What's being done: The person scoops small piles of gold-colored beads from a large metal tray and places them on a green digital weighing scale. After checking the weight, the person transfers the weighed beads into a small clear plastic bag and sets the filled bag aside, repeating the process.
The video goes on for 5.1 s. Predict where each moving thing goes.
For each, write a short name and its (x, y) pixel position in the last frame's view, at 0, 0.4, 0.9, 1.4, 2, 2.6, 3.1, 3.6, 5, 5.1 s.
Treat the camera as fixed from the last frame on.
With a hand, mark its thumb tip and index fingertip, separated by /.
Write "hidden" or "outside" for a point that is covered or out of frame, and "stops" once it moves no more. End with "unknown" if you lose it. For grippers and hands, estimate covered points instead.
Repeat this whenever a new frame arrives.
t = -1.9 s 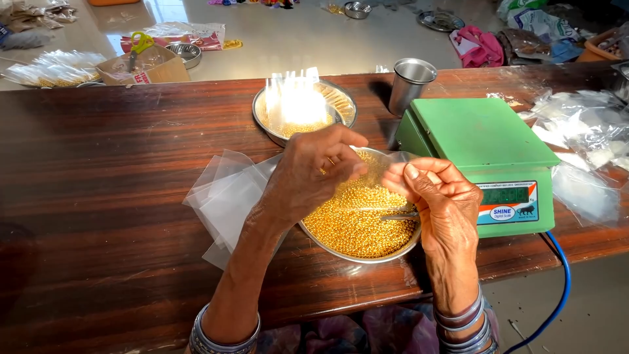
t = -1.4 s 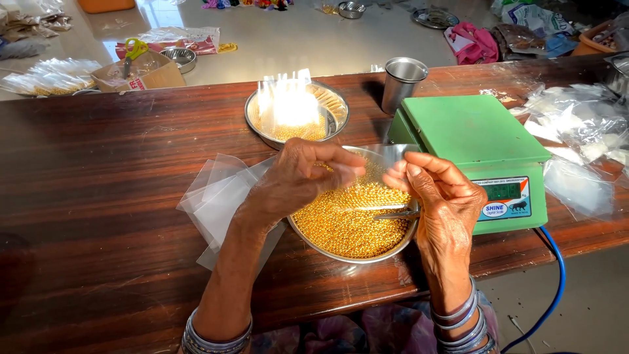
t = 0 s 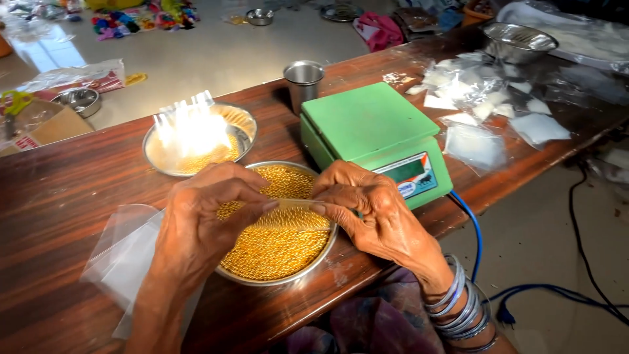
clear plastic bag of gold beads: (293, 215) (365, 128) (378, 105) (382, 106) (400, 103) stops
left hand: (271, 204)/(269, 196) (333, 117)/(318, 132) (337, 138)/(345, 131) (346, 149)/(377, 113) (290, 82)/(300, 41) (287, 83)/(285, 53) (296, 89)/(293, 61) (388, 138)/(350, 74) (404, 152)/(376, 99) (406, 153)/(379, 96)
right hand: (328, 201)/(315, 202) (404, 125)/(396, 125) (414, 107)/(403, 97) (471, 123)/(464, 107) (586, 184)/(583, 179) (567, 182)/(565, 180) (567, 181)/(565, 179) (594, 182)/(593, 180) (570, 184)/(567, 184) (575, 183)/(572, 182)

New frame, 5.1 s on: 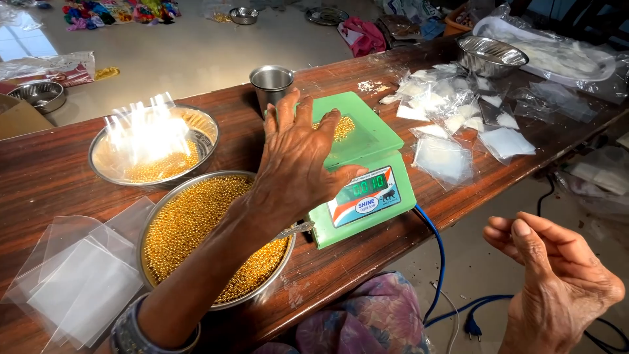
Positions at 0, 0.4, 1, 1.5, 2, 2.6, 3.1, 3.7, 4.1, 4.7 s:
clear plastic bag of gold beads: (343, 131) (343, 131) (343, 131) (343, 131) (338, 128) (136, 187) (121, 233) (132, 224) (202, 175) (322, 116)
left hand: (361, 176)/(334, 116) (356, 176)/(336, 128) (354, 171)/(336, 129) (350, 163)/(337, 131) (329, 155)/(325, 149) (170, 148)/(161, 152) (162, 205)/(150, 204) (178, 207)/(168, 202) (192, 143)/(179, 165) (310, 91)/(301, 97)
right hand: (522, 215)/(520, 212) (512, 211)/(511, 208) (510, 212)/(511, 208) (510, 212)/(509, 211) (509, 212)/(509, 209) (233, 270)/(218, 255) (216, 260)/(204, 257) (180, 204)/(173, 196) (253, 293)/(249, 284) (306, 312)/(311, 305)

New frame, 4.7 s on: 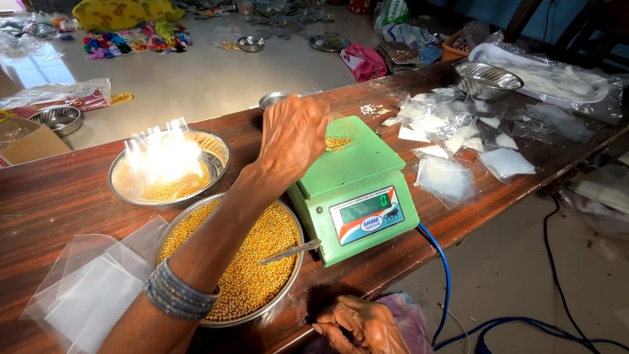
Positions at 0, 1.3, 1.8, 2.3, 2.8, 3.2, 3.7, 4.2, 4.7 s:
clear plastic bag of gold beads: (337, 139) (331, 155) stops
left hand: (325, 115)/(317, 121) (281, 143)/(270, 117) (280, 148)/(270, 123) (283, 151)/(275, 126) (283, 154)/(276, 132) (281, 154)/(271, 133) (269, 148)/(263, 129) (260, 143)/(252, 123) (266, 146)/(259, 129)
right hand: (320, 329)/(325, 322) (317, 338)/(322, 328) (314, 342)/(317, 330) (312, 341)/(316, 332) (309, 344)/(315, 332) (309, 346)/(313, 333) (303, 321)/(301, 300) (265, 305)/(243, 280) (254, 305)/(240, 290)

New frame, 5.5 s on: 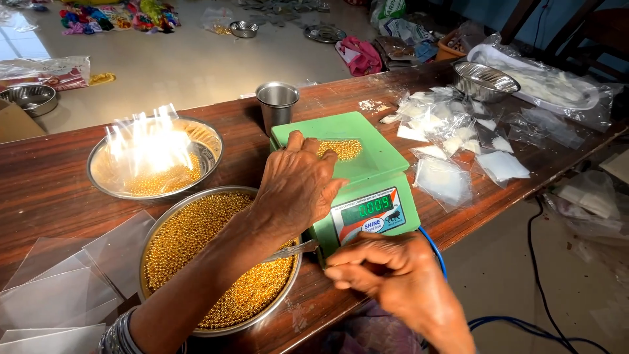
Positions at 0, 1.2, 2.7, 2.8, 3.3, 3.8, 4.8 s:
clear plastic bag of gold beads: (340, 151) (347, 150) (337, 152) (337, 152) (348, 156) (292, 147) (157, 161)
left hand: (345, 191)/(324, 168) (326, 154)/(314, 157) (302, 163)/(287, 137) (314, 178)/(297, 143) (332, 172)/(322, 167) (268, 117)/(267, 122) (88, 120)/(91, 158)
right hand: (335, 273)/(329, 265) (410, 202)/(413, 209) (273, 281)/(258, 259) (283, 294)/(275, 281) (369, 323)/(366, 318) (372, 218)/(398, 166) (181, 151)/(176, 146)

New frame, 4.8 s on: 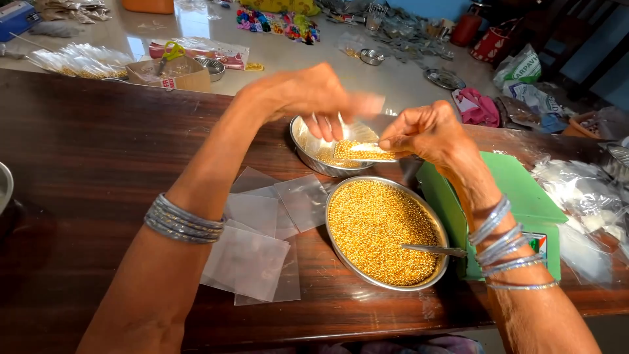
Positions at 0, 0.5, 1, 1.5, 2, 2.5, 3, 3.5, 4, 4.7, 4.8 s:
clear plastic bag of gold beads: (366, 146) (344, 150) (344, 151) (336, 160) stops
clear plastic bag: (246, 263) (246, 263) (246, 263) (246, 263) (244, 263) (268, 267) (272, 239) (266, 235) (274, 200) (315, 298) (319, 297)
left hand: (370, 103)/(342, 128) (326, 163)/(324, 132) (321, 144)/(331, 132) (299, 166)/(302, 153) (287, 326)/(278, 282) (283, 331)/(294, 274) (276, 270)/(280, 248) (270, 257)/(281, 241) (274, 238)/(275, 217) (301, 290)/(308, 249) (306, 289)/(316, 255)
right hand: (388, 144)/(386, 139) (361, 156)/(362, 151) (357, 163)/(362, 157) (397, 182)/(394, 162) (427, 272)/(428, 264) (433, 272)/(432, 267) (448, 284)/(437, 272) (429, 263)/(421, 257) (369, 297)/(370, 282) (309, 348)/(323, 281) (310, 347)/(325, 282)

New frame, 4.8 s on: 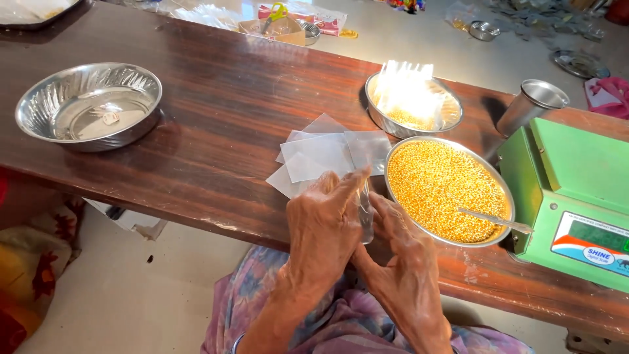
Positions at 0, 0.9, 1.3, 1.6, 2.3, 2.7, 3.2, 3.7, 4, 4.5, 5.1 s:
clear plastic bag: (364, 211) (361, 225) (364, 227) (362, 223) (351, 205) (385, 193) (412, 152) (436, 166) (420, 159) (425, 160) (449, 173)
left hand: (352, 192)/(366, 163) (389, 241)/(370, 193) (386, 247)/(361, 213) (367, 235)/(356, 217) (354, 231)/(366, 206) (393, 224)/(398, 207) (414, 171)/(441, 148) (419, 167)/(433, 141) (404, 149)/(421, 125) (409, 145)/(429, 127) (435, 157)/(441, 152)
right hand: (347, 239)/(370, 191) (380, 238)/(373, 221) (376, 233)/(384, 220) (378, 232)/(384, 221) (367, 261)/(368, 227) (382, 244)/(377, 207) (420, 214)/(418, 184) (450, 211)/(484, 197) (414, 213)/(434, 184) (443, 179)/(437, 172) (489, 150)/(482, 145)

